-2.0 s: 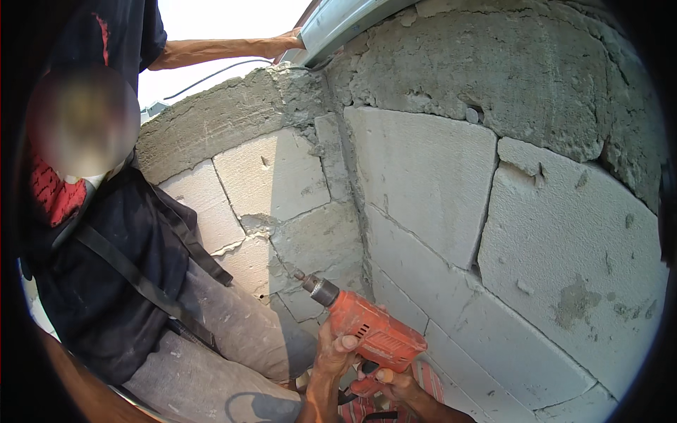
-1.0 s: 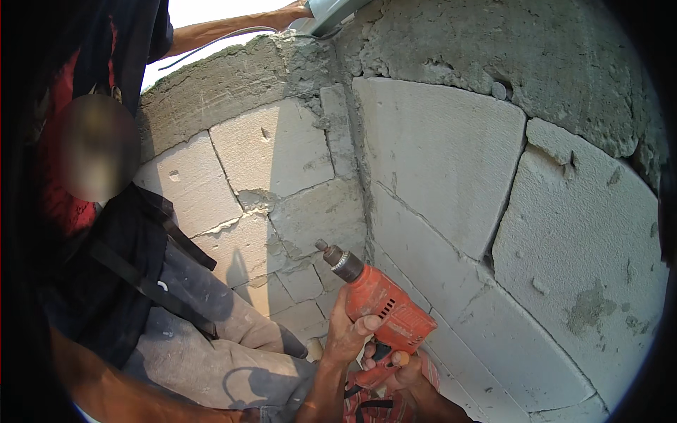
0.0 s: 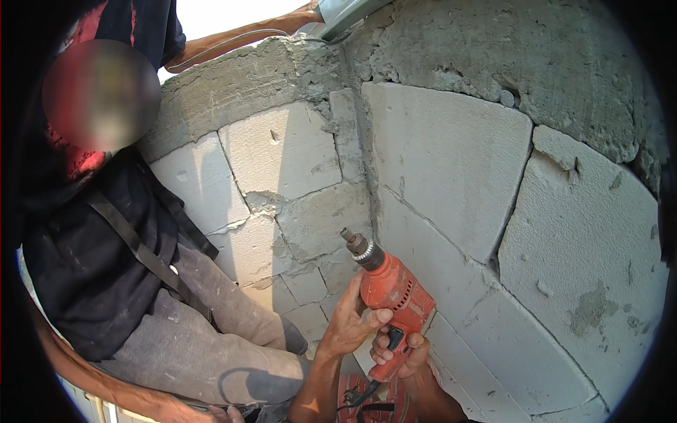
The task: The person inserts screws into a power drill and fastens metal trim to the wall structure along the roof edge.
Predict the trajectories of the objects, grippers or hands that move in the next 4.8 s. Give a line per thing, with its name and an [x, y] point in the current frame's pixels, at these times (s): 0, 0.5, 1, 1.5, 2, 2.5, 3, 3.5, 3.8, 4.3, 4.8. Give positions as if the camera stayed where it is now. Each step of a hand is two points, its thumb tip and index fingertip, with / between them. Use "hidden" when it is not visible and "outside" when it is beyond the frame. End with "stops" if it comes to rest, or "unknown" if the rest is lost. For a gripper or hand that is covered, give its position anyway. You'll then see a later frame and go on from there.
orange power drill: [396, 295] [388, 277] [398, 283] [388, 297] [385, 308] [389, 323] [382, 328] [393, 328] [396, 339] [392, 339] [386, 341]
small metal screw: hidden [269, 295] [269, 295] hidden hidden hidden hidden [318, 316] [331, 302] [331, 303] [325, 307]
left hand: [391, 312]/[373, 266] [375, 290]/[364, 246] [270, 310]/[303, 286] [283, 338]/[312, 346] [296, 364]/[325, 363] outside outside [313, 317]/[322, 310] [316, 302]/[323, 296] [322, 296]/[327, 296] [320, 303]/[321, 302]
right hand: [417, 337]/[386, 328] [412, 318]/[379, 313] [420, 323]/[390, 318] [410, 340]/[382, 331] [406, 350]/[379, 340] [409, 359]/[383, 349] [405, 365]/[379, 355] [415, 364]/[389, 355] [418, 373]/[391, 364] [414, 372]/[389, 363] [409, 374]/[384, 363]

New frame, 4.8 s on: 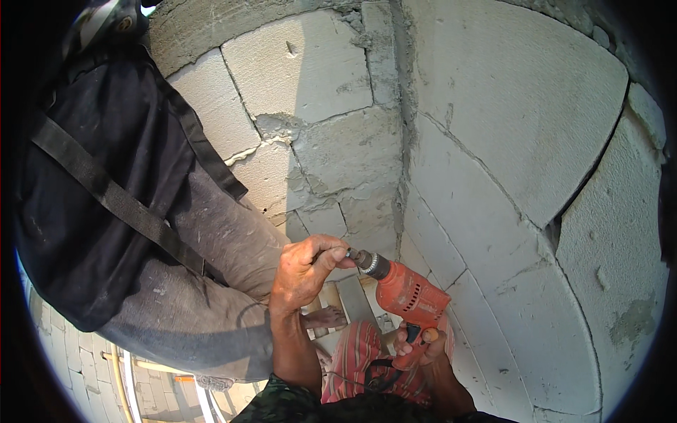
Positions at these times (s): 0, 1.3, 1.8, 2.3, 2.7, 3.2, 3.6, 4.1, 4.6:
orange power drill: [410, 296] [404, 285] [402, 276] [404, 239] [402, 184] [405, 62] [399, 28] [405, 23] [404, 25]
small metal screw: [347, 253] [343, 229] [350, 209] [362, 158] [377, 72] outside outside outside outside
left hand: [343, 250]/[344, 249] [335, 225]/[344, 219] [344, 214]/[353, 202] [362, 216]/[359, 175] [424, 195]/[399, 146] [433, 44]/[409, 31] [432, 7]/[407, 6] [436, 5]/outside [433, 4]/outside
right hand: [431, 337]/[405, 321] [422, 328]/[398, 313] [416, 319]/[392, 305] [413, 293]/[385, 278] [413, 247]/[381, 231] [425, 115]/[376, 101] [425, 74]/[372, 59] [431, 68]/[383, 56] [432, 68]/[386, 57]

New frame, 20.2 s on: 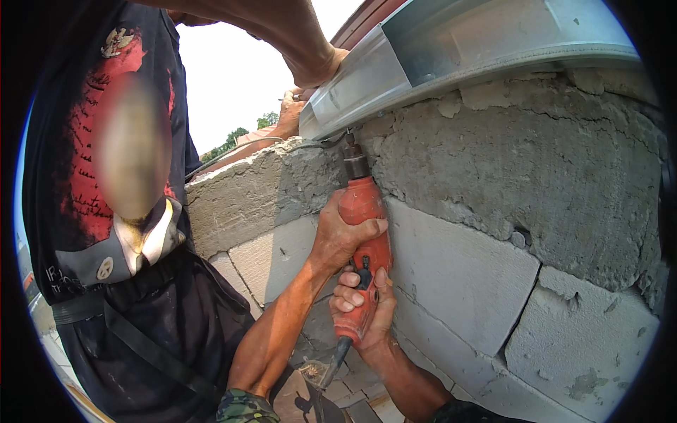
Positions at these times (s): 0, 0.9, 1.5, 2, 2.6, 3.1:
orange power drill: [366, 234] [366, 232] [367, 230] [392, 308] [343, 401] outside
left hand: [384, 223]/[366, 199] [384, 220]/[368, 198] [385, 218]/[370, 197] [408, 323]/[388, 277] [365, 410]/[333, 377] outside/[303, 400]
right hand: [386, 267]/[356, 272] [386, 266]/[356, 270] [389, 264]/[352, 266] [408, 351]/[371, 341] [415, 378]/[421, 352] [365, 190]/[384, 138]

